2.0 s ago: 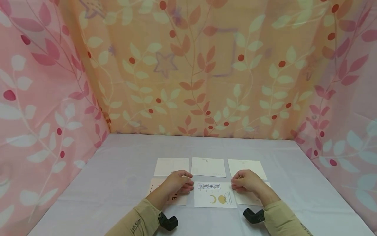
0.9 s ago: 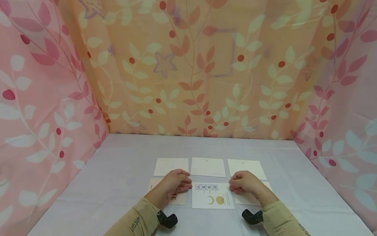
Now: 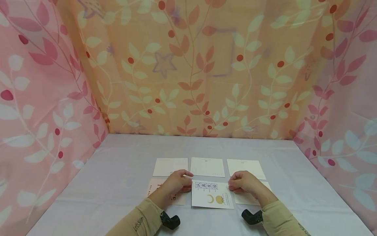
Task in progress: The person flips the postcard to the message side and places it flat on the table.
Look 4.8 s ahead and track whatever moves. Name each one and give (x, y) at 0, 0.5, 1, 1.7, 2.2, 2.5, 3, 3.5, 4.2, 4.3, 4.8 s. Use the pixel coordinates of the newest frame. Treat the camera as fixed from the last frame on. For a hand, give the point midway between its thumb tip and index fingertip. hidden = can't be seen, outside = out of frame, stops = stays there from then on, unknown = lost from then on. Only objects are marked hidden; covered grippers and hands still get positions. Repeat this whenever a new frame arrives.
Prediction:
white postcard with gold moon and Chinese characters: (211, 194) (211, 194) (210, 193) (209, 188) (207, 185) (208, 184) (208, 181) (208, 179) (209, 176) stops
left hand: (192, 181) (193, 182) (193, 182) (190, 177) (189, 176) (189, 176) (189, 177) (190, 177) (189, 175) stops
right hand: (229, 184) (228, 184) (227, 185) (225, 187) (225, 184) (225, 182) (226, 180) (226, 179) (227, 176) stops

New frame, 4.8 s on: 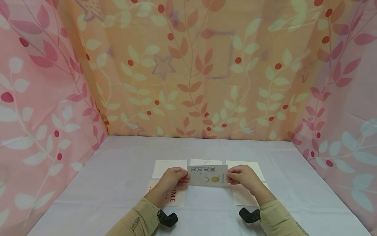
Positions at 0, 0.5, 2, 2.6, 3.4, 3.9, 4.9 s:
white postcard with gold moon and Chinese characters: (207, 174) (207, 176) (207, 179) (207, 181) (208, 183) (209, 186) (210, 190)
right hand: (226, 175) (225, 176) (224, 179) (225, 180) (226, 182) (227, 184) (226, 187)

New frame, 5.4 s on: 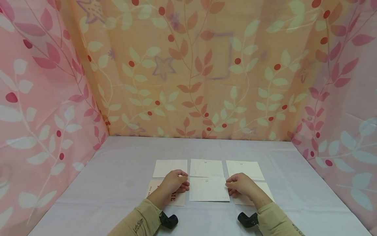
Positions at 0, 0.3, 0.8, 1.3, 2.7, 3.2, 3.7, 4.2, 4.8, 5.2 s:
left hand: (187, 179) (187, 179) (186, 179) (184, 178) (167, 177) (157, 177) (148, 177) (145, 178) stops
right hand: (225, 186) (226, 186) (226, 184) (222, 180) (192, 181) (186, 183) (184, 185) stops

